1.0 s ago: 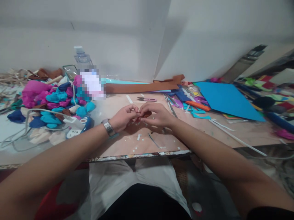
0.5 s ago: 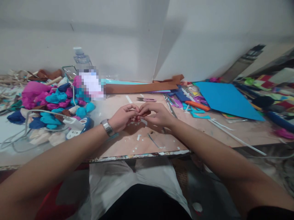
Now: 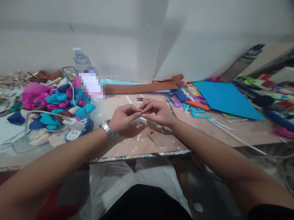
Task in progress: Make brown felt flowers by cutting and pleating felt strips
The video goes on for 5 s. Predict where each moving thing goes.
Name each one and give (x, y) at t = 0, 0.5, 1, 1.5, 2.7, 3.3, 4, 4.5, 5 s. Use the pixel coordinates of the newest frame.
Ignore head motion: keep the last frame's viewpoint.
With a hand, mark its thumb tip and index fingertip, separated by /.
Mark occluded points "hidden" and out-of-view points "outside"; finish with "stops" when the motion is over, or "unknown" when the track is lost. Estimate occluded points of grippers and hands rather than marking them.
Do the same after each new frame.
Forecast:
right hand: (142, 117)/(143, 114) (140, 117)/(145, 116) (140, 116)/(144, 106) (139, 114)/(142, 109) (140, 113)/(142, 113) (140, 113)/(141, 109) (142, 112)/(144, 110) (143, 112)/(143, 112) (141, 113)/(141, 109)

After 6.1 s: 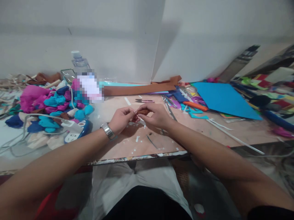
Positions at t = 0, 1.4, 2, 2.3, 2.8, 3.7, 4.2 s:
left hand: (140, 110)/(136, 116) (139, 114)/(138, 115) (140, 116)/(137, 123) (140, 115)/(137, 122) (140, 113)/(137, 122) (141, 118)/(136, 126) (139, 116)/(134, 122)

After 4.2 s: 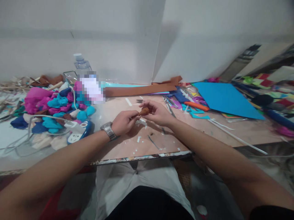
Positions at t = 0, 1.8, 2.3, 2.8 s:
small brown felt flower: (145, 111) (40, 110) (43, 114) hidden
right hand: (140, 118)/(140, 108) (51, 112)/(56, 113) (51, 116)/(58, 115) (81, 90)/(87, 92)

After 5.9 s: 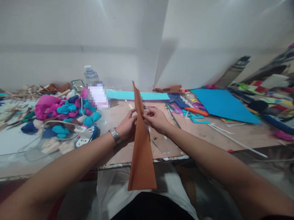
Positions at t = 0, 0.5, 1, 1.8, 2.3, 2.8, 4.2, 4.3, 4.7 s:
long brown felt strip: (141, 127) (141, 126) (142, 127) (138, 124) (138, 123) (136, 119) (143, 124) (141, 120) (141, 118)
left hand: (143, 114)/(140, 110) (143, 114)/(140, 110) (144, 115)/(141, 109) (146, 115)/(147, 113) (145, 116)/(145, 114) (135, 110)/(134, 106) (137, 117)/(132, 107) (136, 115)/(128, 103) (139, 118)/(134, 108)
right hand: (141, 115)/(145, 117) (142, 116)/(146, 117) (141, 115)/(145, 116) (141, 114)/(144, 116) (143, 112)/(147, 115) (152, 103)/(154, 107) (154, 110)/(151, 106) (154, 110)/(152, 105) (153, 110)/(153, 108)

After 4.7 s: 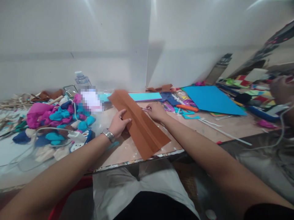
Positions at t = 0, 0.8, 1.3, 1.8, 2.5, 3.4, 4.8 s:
pink thread snips: (147, 109) (151, 109) (153, 109) (150, 106) (144, 112) (144, 110) (155, 103)
left hand: (132, 119)/(127, 109) (129, 111)/(128, 111) (133, 117)/(128, 109) (130, 118)/(124, 107) (131, 117)/(123, 106) (133, 118)/(134, 113) (126, 113)/(130, 112)
right hand: (146, 110)/(147, 108) (149, 110)/(150, 108) (149, 111)/(151, 110) (146, 108)/(147, 107) (142, 119)/(142, 116) (141, 119)/(138, 115) (144, 109)/(148, 109)

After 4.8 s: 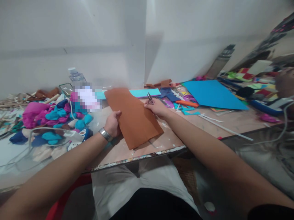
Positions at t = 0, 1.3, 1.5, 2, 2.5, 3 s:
pink thread snips: (151, 99) (158, 151) (157, 150) stops
right hand: (142, 106)/(146, 106) (153, 137)/(150, 150) (152, 137)/(150, 148) (151, 136)/(150, 148) (150, 136)/(150, 147) (154, 136)/(146, 148)

